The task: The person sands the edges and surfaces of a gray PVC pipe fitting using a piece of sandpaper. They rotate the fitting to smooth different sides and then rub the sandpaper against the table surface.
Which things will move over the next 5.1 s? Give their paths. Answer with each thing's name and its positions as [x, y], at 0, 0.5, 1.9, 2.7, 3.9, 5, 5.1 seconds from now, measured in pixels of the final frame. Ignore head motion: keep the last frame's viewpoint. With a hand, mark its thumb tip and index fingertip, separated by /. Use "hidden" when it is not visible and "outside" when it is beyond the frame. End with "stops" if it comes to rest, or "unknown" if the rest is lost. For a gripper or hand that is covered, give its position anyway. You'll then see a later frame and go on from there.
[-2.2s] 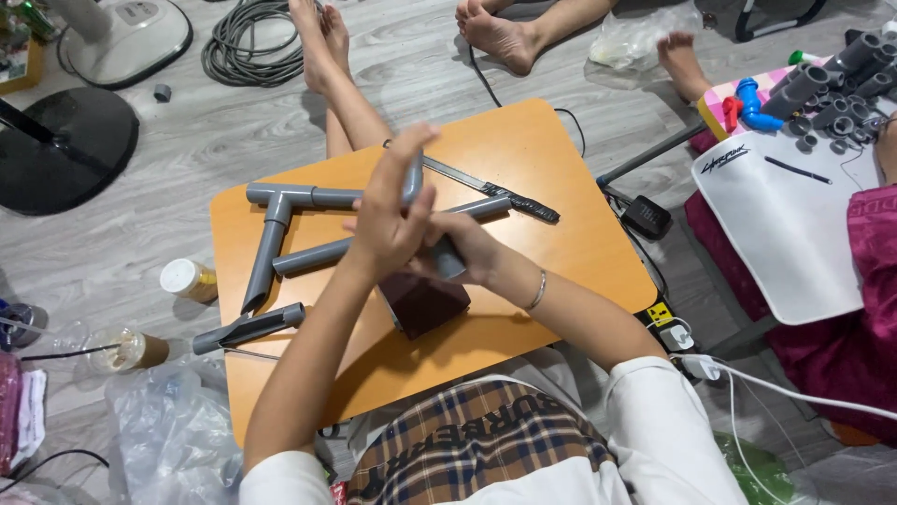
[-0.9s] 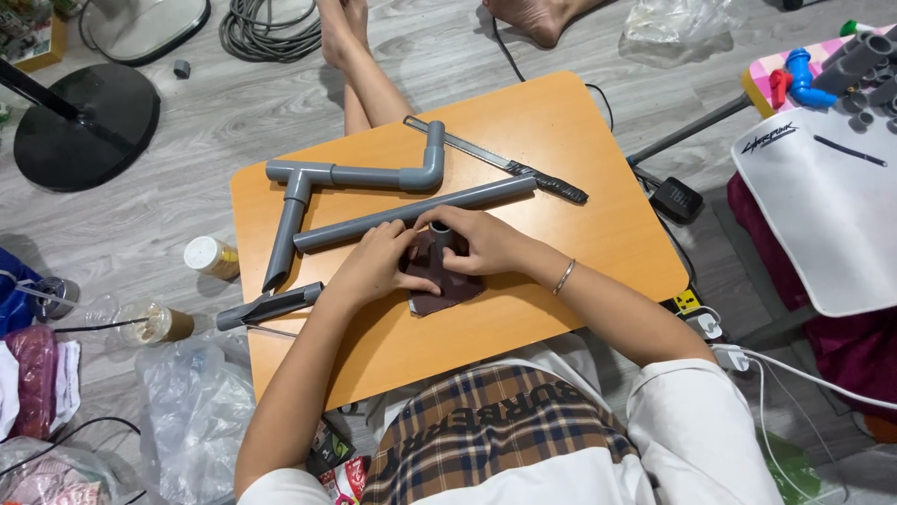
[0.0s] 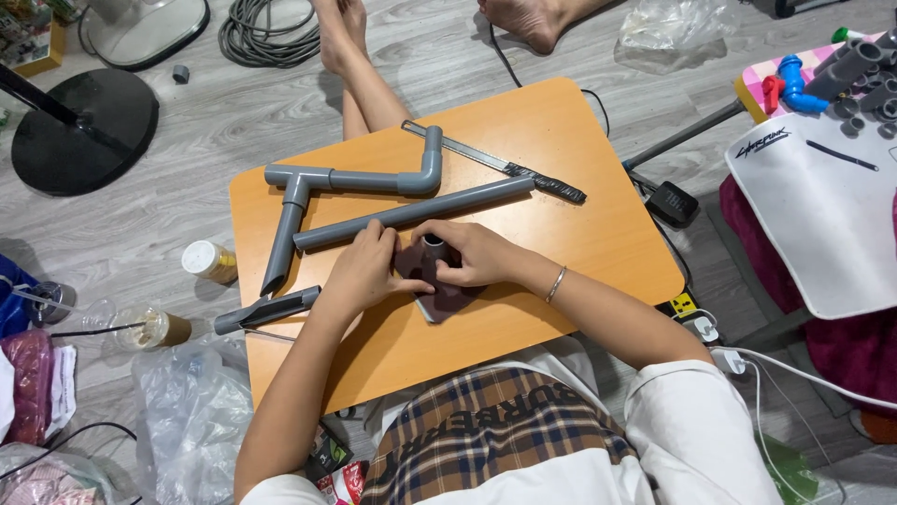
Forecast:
short gray PVC pipe fitting: [433, 252] [439, 243] [431, 253] [432, 230] [429, 254] [427, 263] [427, 264]
left hand: [427, 289]/[394, 253] [411, 246]/[404, 231] [410, 247]/[418, 229] [410, 234]/[413, 210] [407, 236]/[417, 225] stops
right hand: [442, 263]/[414, 235] [442, 256]/[423, 231] [432, 265]/[414, 241] [421, 239]/[411, 213] [421, 270]/[408, 245] [417, 281]/[407, 256] [415, 282]/[405, 257]

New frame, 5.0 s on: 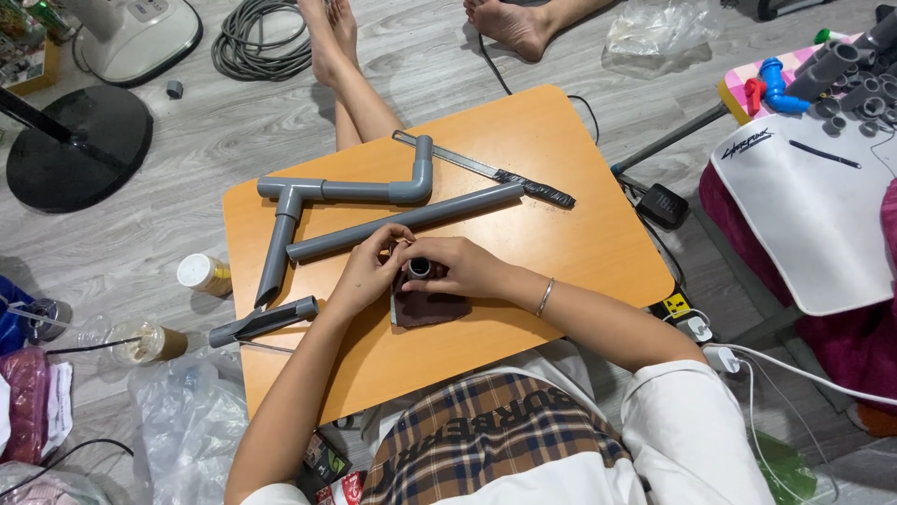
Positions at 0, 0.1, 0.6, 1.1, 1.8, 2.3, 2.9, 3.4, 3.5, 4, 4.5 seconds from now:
short gray PVC pipe fitting: [419, 269] [419, 271] [428, 266] [426, 262] [428, 248] [437, 271] [440, 254] [443, 248] [443, 251] [436, 270] [435, 276]
right hand: [410, 288]/[399, 264] [408, 289]/[397, 265] [415, 280]/[410, 261] [410, 276]/[411, 259] [412, 260]/[414, 244] [412, 295]/[419, 273] [413, 263]/[425, 254] [415, 253]/[429, 247] [413, 256]/[428, 249] [410, 289]/[423, 275] [411, 297]/[426, 283]

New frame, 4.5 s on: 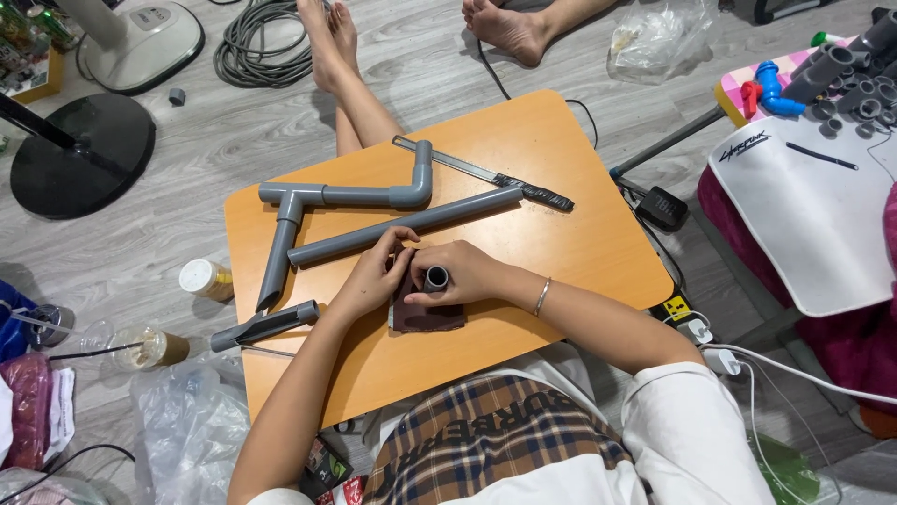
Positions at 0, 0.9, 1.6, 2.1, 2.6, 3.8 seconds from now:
short gray PVC pipe fitting: [436, 279] [444, 246] [429, 307] [430, 273] stops
dark maroon sandpaper: [425, 303] [427, 295] [425, 281] [426, 300] [427, 298] [425, 288]
left hand: [407, 250]/[417, 239] [407, 249]/[415, 238] [405, 249]/[413, 236] [406, 249]/[416, 238] [407, 248]/[416, 237] [397, 235]/[431, 223]
right hand: [411, 300]/[426, 286] [418, 252]/[429, 235] [410, 334]/[418, 313] [412, 282]/[417, 272] [409, 280]/[418, 262] [413, 278]/[434, 265]

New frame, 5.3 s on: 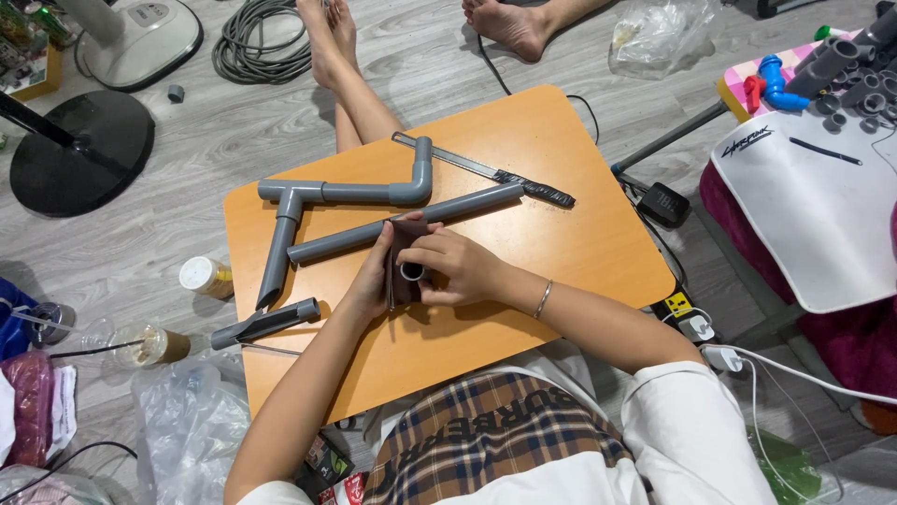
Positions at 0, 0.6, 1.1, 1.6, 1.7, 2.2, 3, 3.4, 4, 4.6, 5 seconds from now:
short gray PVC pipe fitting: [413, 271] [414, 271] [419, 272] [421, 269] [421, 270] [429, 242] [475, 280] [472, 236] [408, 277] [417, 259] [405, 280]
dark maroon sandpaper: [404, 262] [410, 262] [411, 262] [403, 262] [403, 262] [415, 275] [469, 241] [447, 267] [392, 269] [408, 287] [388, 270]
left hand: [384, 223]/[421, 213] [387, 226]/[428, 215] [388, 224]/[431, 215] [376, 221]/[427, 213] [376, 221]/[427, 213] [389, 233]/[428, 232] [453, 201]/[495, 200] [438, 215]/[482, 235] [372, 226]/[412, 215] [390, 238]/[427, 246] [368, 230]/[415, 217]
right hand: [421, 281]/[397, 254] [411, 282]/[403, 256] [415, 285]/[416, 258] [414, 280]/[407, 258] [414, 282]/[406, 261] [419, 252]/[416, 231] [459, 290]/[460, 270] [457, 241]/[459, 225] [396, 287]/[386, 264] [402, 265]/[399, 251] [393, 294]/[389, 273]

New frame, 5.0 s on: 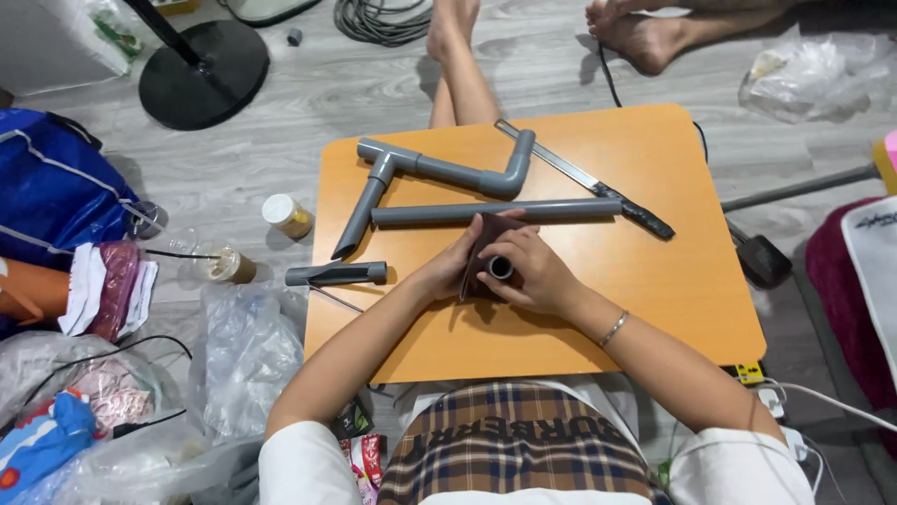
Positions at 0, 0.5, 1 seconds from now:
left hand: [474, 209]/[519, 207] [465, 202]/[515, 203] [470, 217]/[509, 232]
right hand: [483, 277]/[485, 256] [493, 275]/[496, 253] [493, 258]/[490, 246]

